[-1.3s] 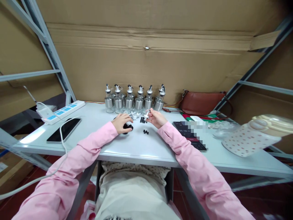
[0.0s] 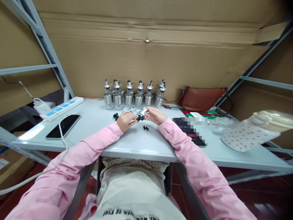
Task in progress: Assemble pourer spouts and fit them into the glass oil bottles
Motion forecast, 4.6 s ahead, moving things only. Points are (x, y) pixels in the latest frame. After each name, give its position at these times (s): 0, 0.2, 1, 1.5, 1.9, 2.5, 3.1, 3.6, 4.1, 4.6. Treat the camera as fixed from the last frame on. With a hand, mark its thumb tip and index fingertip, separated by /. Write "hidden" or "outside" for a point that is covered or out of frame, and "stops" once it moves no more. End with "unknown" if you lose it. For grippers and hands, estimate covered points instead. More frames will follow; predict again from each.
silver pourer spout: (143, 113) (143, 113) (142, 115) (142, 116) (142, 117) (142, 118) (141, 116) (140, 116) (139, 117) (137, 112)
left hand: (139, 122)/(137, 120) (139, 121)/(138, 118) (138, 121)/(138, 118) (138, 121)/(139, 119) (138, 122)/(139, 120) (138, 124)/(141, 115) (138, 123)/(142, 114) (137, 124)/(141, 116) (136, 124)/(139, 117) (135, 120)/(137, 114)
right hand: (146, 108)/(144, 110) (147, 108)/(145, 109) (144, 110)/(143, 113) (143, 112)/(145, 116) (143, 112)/(145, 116) (142, 114)/(142, 117) (143, 117)/(141, 116) (142, 116)/(141, 118) (142, 117)/(141, 119) (140, 119)/(139, 117)

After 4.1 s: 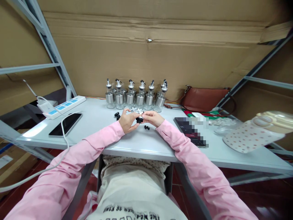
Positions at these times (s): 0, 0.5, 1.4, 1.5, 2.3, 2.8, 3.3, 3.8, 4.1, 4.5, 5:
silver pourer spout: (141, 116) (138, 112) (138, 113) (138, 113) (138, 118) (137, 121) (137, 122) (137, 123) (137, 123) (138, 118) (135, 118)
black round spout stopper: (140, 120) (137, 115) (137, 115) (137, 115) (137, 115) (137, 117) (137, 118) (137, 120) (137, 120) (134, 120) (130, 121)
left hand: (138, 123)/(141, 116) (136, 119)/(138, 113) (136, 120)/(139, 112) (136, 119)/(139, 111) (136, 118)/(134, 115) (136, 121)/(133, 122) (136, 123)/(132, 123) (135, 123)/(132, 124) (135, 123)/(131, 124) (135, 121)/(134, 124) (133, 121)/(135, 119)
right hand: (143, 117)/(142, 118) (141, 119)/(140, 117) (139, 119)/(141, 119) (139, 119)/(141, 122) (139, 119)/(140, 114) (138, 120)/(138, 115) (138, 123)/(136, 117) (139, 123)/(137, 118) (139, 123)/(138, 119) (140, 119)/(140, 118) (143, 117)/(142, 114)

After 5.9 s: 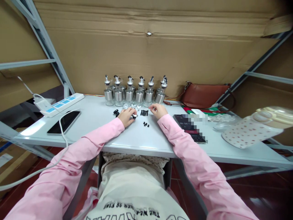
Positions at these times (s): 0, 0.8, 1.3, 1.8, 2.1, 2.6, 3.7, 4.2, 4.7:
black round spout stopper: (133, 117) (134, 118) (138, 119) stops
small black spout lever: (149, 109) (150, 114) (142, 111) (140, 111) stops
left hand: (133, 120)/(135, 115) (135, 121)/(140, 118) (138, 122)/(141, 118) (138, 121)/(140, 116) (138, 121)/(140, 116) (139, 121)/(141, 117) stops
right hand: (151, 110)/(148, 109) (152, 116)/(150, 114) (143, 110)/(146, 111) (140, 114)/(143, 112) (140, 116)/(144, 113) (142, 116)/(144, 113) (141, 116)/(139, 118) (140, 114)/(143, 117) (140, 112)/(141, 117)

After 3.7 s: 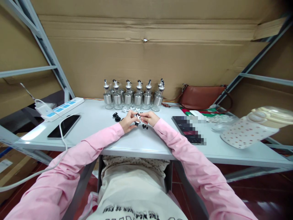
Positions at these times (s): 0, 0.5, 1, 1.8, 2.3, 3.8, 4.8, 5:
silver pourer spout: (138, 119) (138, 116) (137, 116) (137, 114) (138, 115) (140, 113) hidden hidden
left hand: (136, 125)/(139, 122) (135, 122)/(139, 121) (135, 122)/(139, 121) (137, 118)/(136, 117) (137, 116)/(135, 120) (130, 112)/(131, 116) (133, 118)/(131, 121) (133, 118)/(132, 121)
right hand: (140, 119)/(138, 121) (138, 116)/(142, 119) (139, 115)/(140, 119) (138, 114)/(141, 111) (141, 109)/(138, 113) (140, 115)/(139, 115) (151, 85)/(149, 82) (152, 85)/(151, 83)

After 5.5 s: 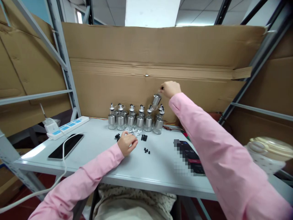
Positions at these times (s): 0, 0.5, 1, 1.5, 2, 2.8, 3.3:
silver pourer spout: hidden hidden hidden (144, 133) (144, 137) (161, 116) (155, 111)
black round spout stopper: hidden hidden hidden (143, 137) (143, 141) (159, 121) (155, 114)
small black spout lever: hidden hidden hidden hidden hidden (163, 110) (156, 107)
glass oil bottle with steel sleeve: (156, 101) (146, 139) (140, 152) (140, 153) (140, 154) (154, 137) (153, 126)
left hand: (137, 142)/(137, 145) (144, 160)/(128, 142) (146, 167)/(138, 148) (146, 166)/(138, 147) (146, 166)/(138, 148) (148, 173)/(144, 153) (148, 174)/(146, 159)
right hand: (161, 91)/(162, 90) (152, 127)/(152, 127) (145, 123)/(145, 129) (142, 122)/(142, 130) (138, 125)/(145, 134) (154, 129)/(154, 124) (152, 119)/(154, 118)

